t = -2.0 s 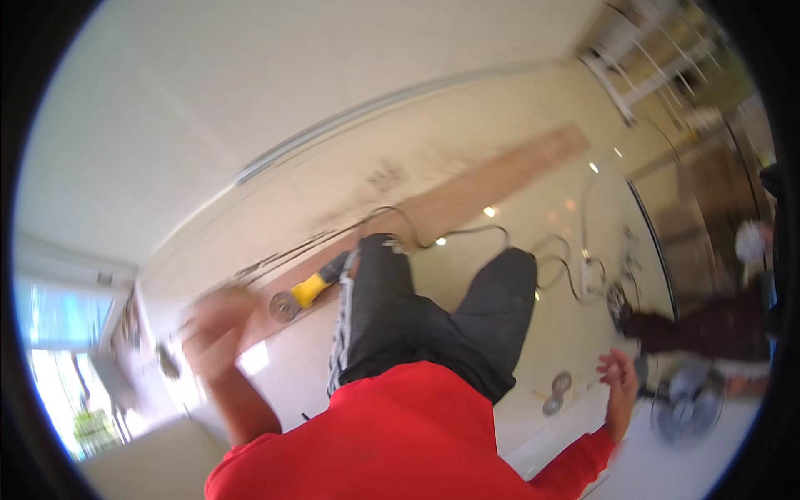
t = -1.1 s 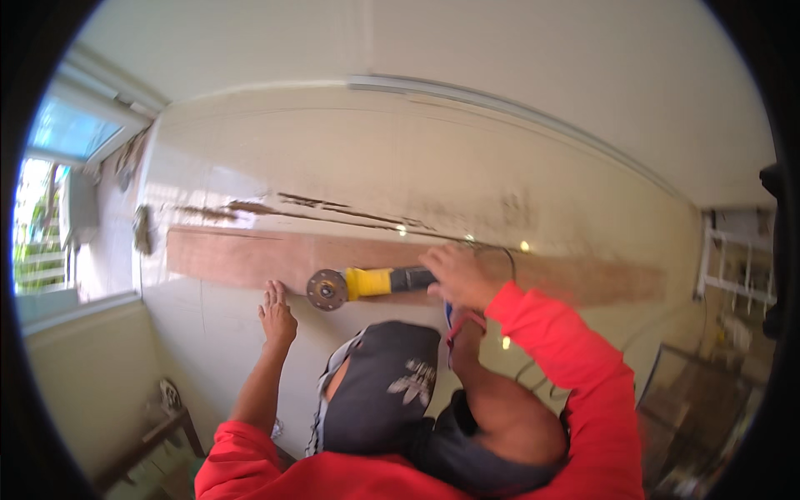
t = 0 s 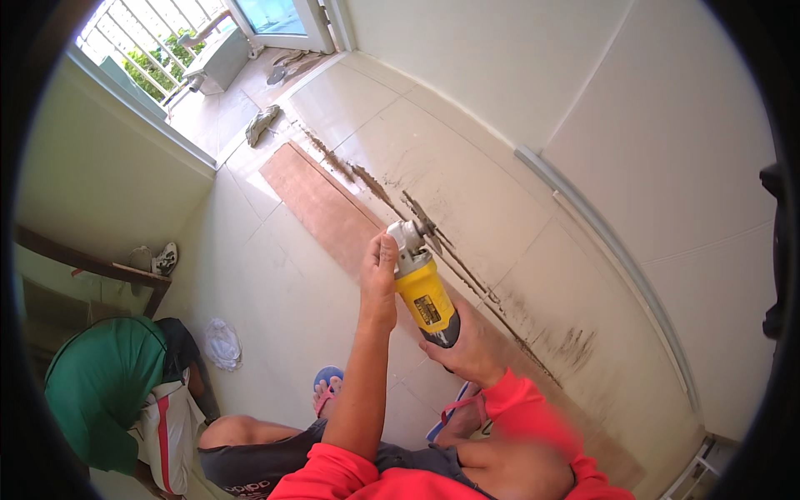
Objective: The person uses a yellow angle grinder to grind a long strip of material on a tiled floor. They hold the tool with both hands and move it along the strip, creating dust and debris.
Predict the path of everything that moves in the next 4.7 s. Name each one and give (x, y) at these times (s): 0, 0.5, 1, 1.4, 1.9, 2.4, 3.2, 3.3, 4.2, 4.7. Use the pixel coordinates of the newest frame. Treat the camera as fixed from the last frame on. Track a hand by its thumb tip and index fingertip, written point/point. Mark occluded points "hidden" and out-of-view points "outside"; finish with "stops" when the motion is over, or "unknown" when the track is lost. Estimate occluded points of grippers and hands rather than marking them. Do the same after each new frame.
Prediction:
yellow angle grinder: (422, 290) (428, 315) (438, 330) (450, 330) (474, 319) (502, 313) (493, 308) (471, 307) (347, 250) (334, 221)
left hand: (386, 236)/(401, 234) (393, 254)/(415, 264) (421, 269)/(425, 264) (412, 256)/(417, 262) (418, 278)/(435, 303) (471, 298)/(494, 329) (459, 286)/(485, 285) (412, 273)/(390, 257) (345, 266)/(330, 240) (345, 275)/(317, 231)
right hand: (424, 341)/(444, 292) (418, 352)/(439, 320) (447, 377)/(432, 368) (470, 372)/(439, 371) (500, 355)/(452, 355) (525, 345)/(477, 341) (503, 351)/(471, 333) (475, 355)/(456, 332) (352, 281)/(365, 250) (338, 245)/(357, 231)

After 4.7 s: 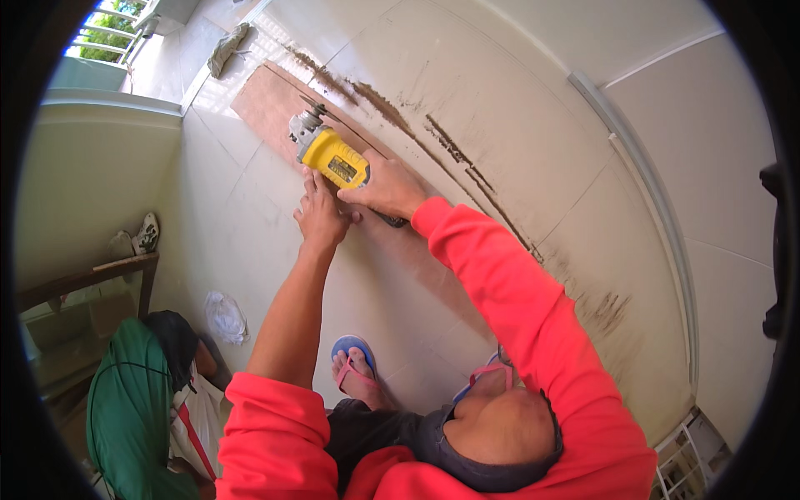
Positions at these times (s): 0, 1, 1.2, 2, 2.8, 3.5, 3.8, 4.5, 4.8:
yellow angle grinder: (334, 159) (333, 155) (334, 154) (337, 155) (348, 165) (356, 171) (360, 174) (367, 180) (369, 181)
right hand: (343, 195)/(366, 169) (343, 191)/(369, 164) (341, 187)/(366, 165) (344, 190)/(369, 167) (355, 200)/(379, 180) (362, 207)/(386, 185) (363, 218)/(389, 184) (373, 219)/(392, 192) (376, 221)/(397, 196)

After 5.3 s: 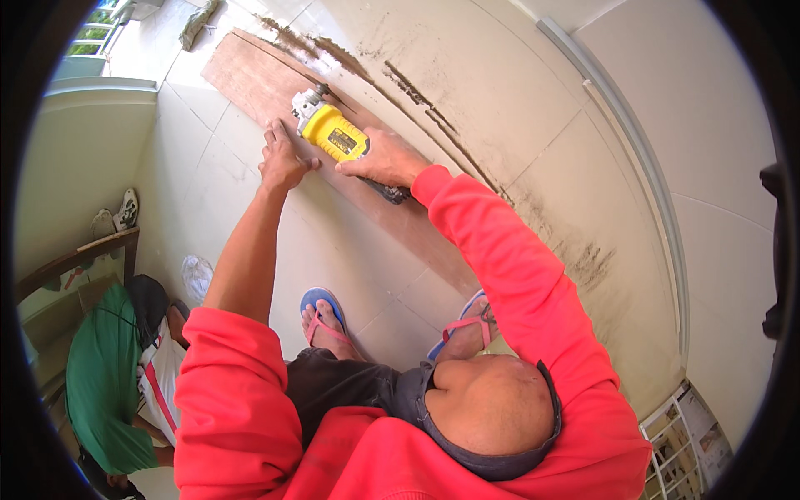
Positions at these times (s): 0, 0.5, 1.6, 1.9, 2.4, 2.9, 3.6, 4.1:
yellow angle grinder: (334, 132) (338, 136) (343, 143) (344, 144) (344, 143) (346, 145) stops
right hand: (342, 169)/(365, 148) (344, 174)/(368, 148) (351, 180)/(373, 158) (352, 181)/(373, 159) (351, 180)/(374, 158) (354, 183)/(377, 163) stops

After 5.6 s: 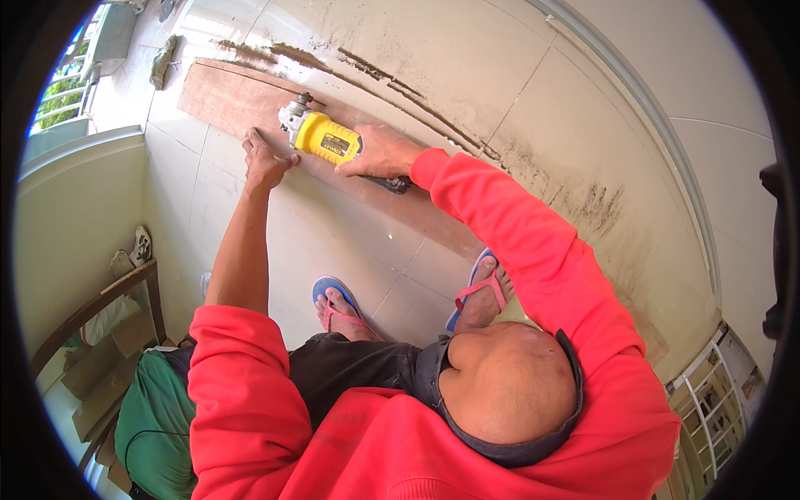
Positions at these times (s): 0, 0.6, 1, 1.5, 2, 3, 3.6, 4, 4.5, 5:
yellow angle grinder: (328, 139) (329, 139) (329, 140) (334, 141) (335, 141) (339, 143) stops
right hand: (340, 173)/(359, 150) (344, 173)/(362, 150) (343, 173)/(364, 150) (346, 175)/(365, 148) (350, 173)/(369, 147) (352, 178)/(369, 148) stops

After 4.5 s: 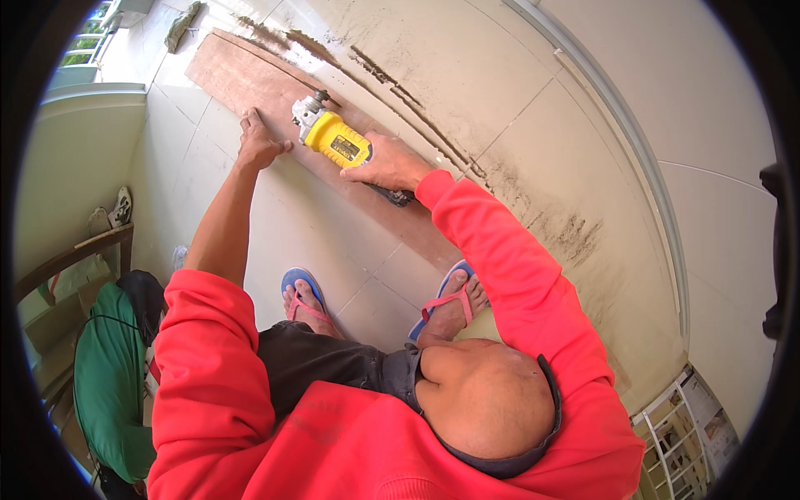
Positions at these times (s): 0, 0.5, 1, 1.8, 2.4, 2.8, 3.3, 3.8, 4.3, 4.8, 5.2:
right hand: (344, 177)/(366, 151) (343, 177)/(366, 151) (344, 177)/(366, 152) (347, 179)/(370, 158) (348, 179)/(369, 160) (349, 182)/(367, 159) (349, 181)/(368, 161) (350, 182)/(370, 163) stops

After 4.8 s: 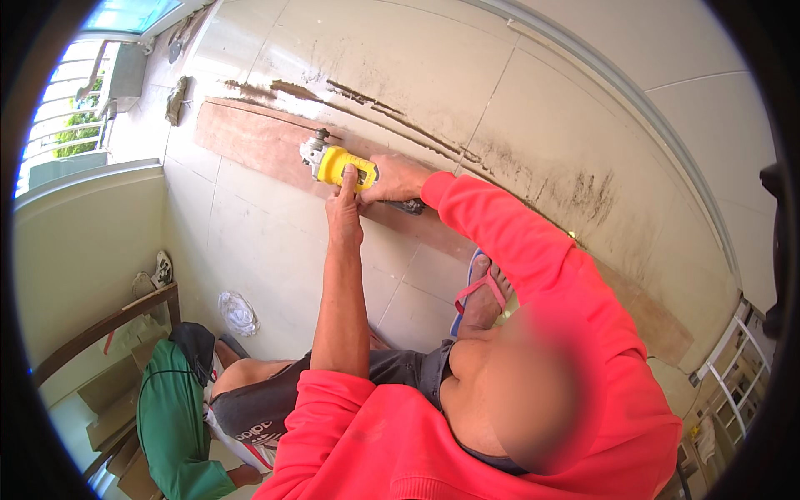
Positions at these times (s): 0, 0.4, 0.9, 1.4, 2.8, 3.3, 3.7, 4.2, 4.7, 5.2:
left hand: (350, 167)/(355, 171) (350, 166)/(357, 172) (350, 167)/(357, 171) (353, 168)/(359, 175) (357, 169)/(362, 175) (358, 170)/(364, 176) (358, 169)/(364, 176) stops
right hand: (362, 203)/(377, 180) (362, 203)/(378, 180) (362, 202)/(378, 181) (366, 204)/(382, 182) (368, 205)/(384, 183) (370, 206)/(386, 183) (370, 206)/(385, 184) (375, 206)/(387, 184) stops

